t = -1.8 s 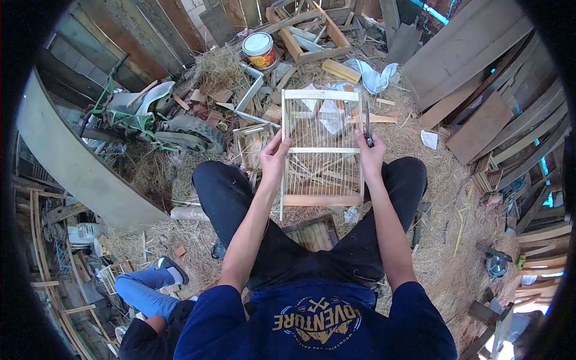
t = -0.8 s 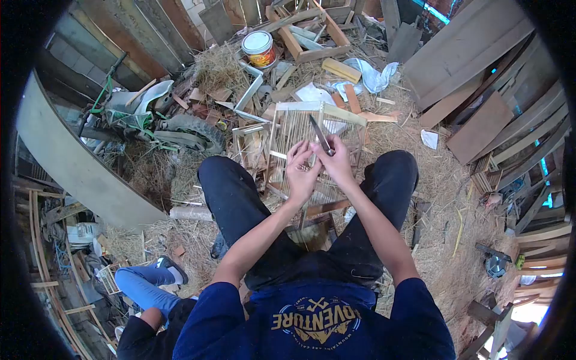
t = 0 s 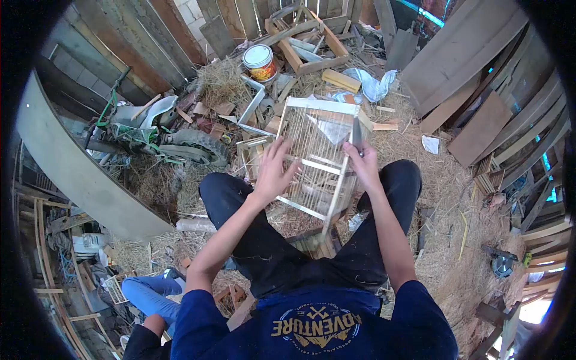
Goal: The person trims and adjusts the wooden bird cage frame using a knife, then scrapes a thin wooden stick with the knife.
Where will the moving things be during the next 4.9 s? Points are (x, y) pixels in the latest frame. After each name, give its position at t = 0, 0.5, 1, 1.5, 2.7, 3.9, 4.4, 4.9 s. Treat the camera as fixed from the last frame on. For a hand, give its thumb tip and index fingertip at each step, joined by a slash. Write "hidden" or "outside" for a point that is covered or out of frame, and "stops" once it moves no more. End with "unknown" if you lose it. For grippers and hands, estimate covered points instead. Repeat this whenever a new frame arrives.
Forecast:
wooden bird cage frame: (317, 160) (326, 157) (308, 139) (308, 136) (303, 129) (302, 141) (282, 138) (286, 136)
knife with dark handle: (357, 138) (381, 138) (355, 149) (356, 143) (354, 147) (355, 147) (314, 181) (312, 176)
left hand: (299, 162)/(288, 140) (291, 155)/(289, 160) (278, 149)/(278, 152) (289, 154)/(277, 144) (304, 175)/(262, 148) (281, 165)/(296, 161) (270, 161)/(284, 160) (275, 162)/(286, 164)
right hand: (347, 145)/(344, 147) (367, 140)/(365, 140) (338, 152)/(351, 141) (348, 145)/(350, 140) (348, 144)/(353, 135) (353, 150)/(359, 142) (309, 183)/(309, 179) (308, 185)/(307, 185)

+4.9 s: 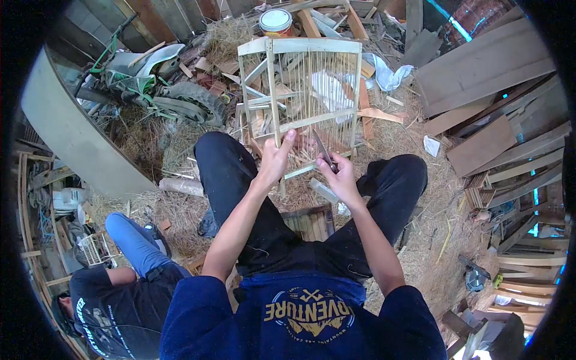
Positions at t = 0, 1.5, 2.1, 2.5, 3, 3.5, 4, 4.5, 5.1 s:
wooden bird cage frame: (306, 104) (308, 103) (312, 104) (311, 105) (310, 106) (309, 107) (301, 103) (291, 93) (295, 88)
knife with dark handle: (325, 152) (332, 149) (335, 150) (335, 150) (335, 149) (337, 149) (332, 153) (342, 150) (334, 148)
left hand: (291, 129)/(300, 135) (305, 133)/(311, 139) (306, 133)/(315, 137) (305, 130)/(313, 131) (304, 128)/(314, 132) (306, 130)/(315, 134) (290, 124)/(301, 126) (279, 126)/(293, 121) (292, 144)/(300, 134)
right hand: (318, 161)/(317, 161) (321, 159)/(321, 160) (324, 158)/(323, 158) (325, 158)/(324, 157) (325, 157)/(324, 156) (326, 157)/(325, 156) (322, 155)/(323, 154) (328, 154)/(343, 144) (318, 157)/(328, 146)

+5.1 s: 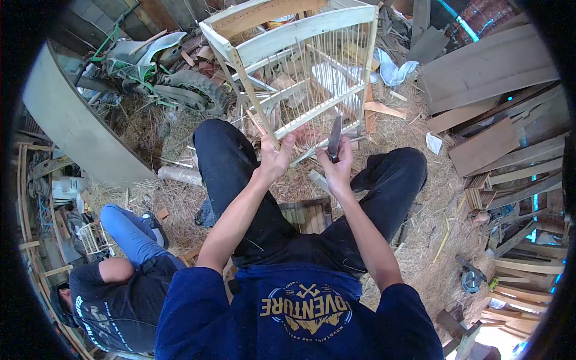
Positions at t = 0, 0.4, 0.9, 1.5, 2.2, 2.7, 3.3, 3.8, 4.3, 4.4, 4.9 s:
wooden bird cage frame: (297, 76) (301, 77) (297, 78) (300, 80) (300, 83) (300, 85) (298, 87) (295, 87) (296, 90) stops
left hand: (292, 133)/(300, 124) (297, 135)/(304, 127) (296, 132)/(303, 122) (300, 131)/(307, 121) (296, 130)/(304, 123) (295, 126)/(304, 121) (295, 128)/(302, 128) (293, 124)/(301, 131) (290, 122)/(293, 139) stops
right hand: (318, 148)/(329, 137) (320, 144)/(330, 139) (321, 142)/(330, 139) (320, 143)/(330, 140) (320, 143)/(320, 142) (321, 143)/(322, 142) (318, 143)/(320, 140) (320, 148)/(321, 145) (316, 151)/(316, 148) stops

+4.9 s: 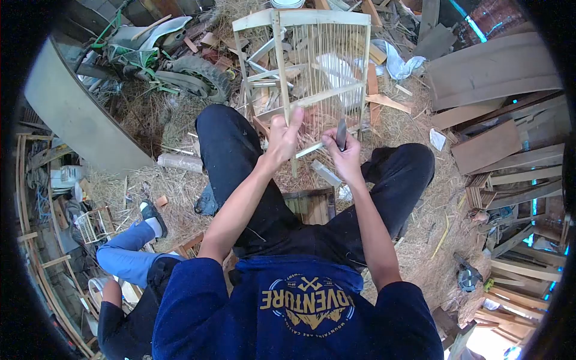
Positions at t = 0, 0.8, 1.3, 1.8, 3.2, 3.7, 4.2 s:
wooden bird cage frame: (306, 79) (307, 79) (306, 79) (306, 79) (299, 84) (308, 88) (334, 101)
knife with dark handle: (341, 135) (339, 138) (340, 136) (339, 137) (329, 137) (349, 139) (384, 125)
left hand: (298, 108)/(300, 129) (295, 107)/(298, 128) (298, 106)/(313, 110) (295, 105)/(312, 113) (298, 109)/(302, 126) (293, 101)/(311, 108) (312, 114)/(322, 126)
right hand: (325, 137)/(324, 137) (326, 138)/(323, 135) (325, 139)/(323, 134) (325, 138)/(323, 133) (317, 140)/(319, 142) (335, 133)/(336, 129) (378, 119)/(384, 118)

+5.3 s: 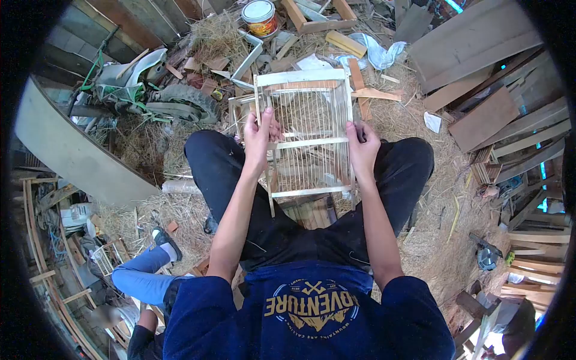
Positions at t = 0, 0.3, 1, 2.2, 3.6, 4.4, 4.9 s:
wooden bird cage frame: (304, 135) (312, 140) (316, 142) (314, 143) stops
knife with dark handle: (360, 129) (370, 119) (379, 105) (376, 109) (374, 111) stops
left hand: (269, 109)/(269, 118) (275, 113)/(277, 118) (276, 112)/(280, 123) (274, 109)/(276, 120) (274, 108)/(275, 119) (275, 106)/(276, 118) (286, 111)/(283, 112)
right hand: (349, 124)/(350, 128) (358, 114)/(360, 122) (360, 102)/(365, 114) (356, 104)/(362, 117) (354, 105)/(357, 115) stops

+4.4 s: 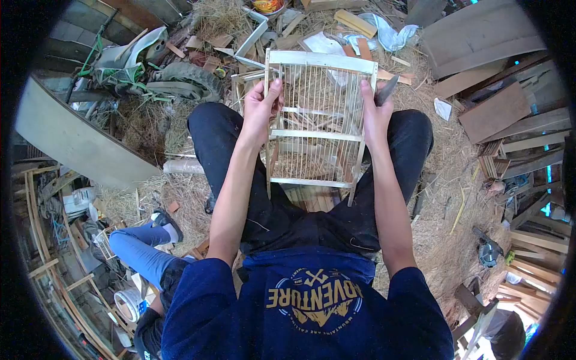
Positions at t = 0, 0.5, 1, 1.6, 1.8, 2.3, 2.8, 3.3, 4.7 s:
knife with dark handle: (386, 92) (385, 92) (379, 91) (380, 92) (380, 93) (379, 92) (307, 97) (309, 88) (307, 93)
left hand: (278, 80)/(279, 93) (290, 85)/(287, 87) (301, 93)/(283, 81) (301, 101)/(292, 88) (300, 103)/(292, 92) (296, 89)/(292, 91) (280, 75)/(292, 87) stops
right hand: (365, 83)/(366, 90) (364, 83)/(365, 91) (358, 84)/(360, 92) (361, 84)/(363, 92) (360, 85)/(362, 92) (359, 85)/(362, 88) (309, 98)/(316, 80) (315, 94)/(322, 71) (311, 101)/(315, 79)

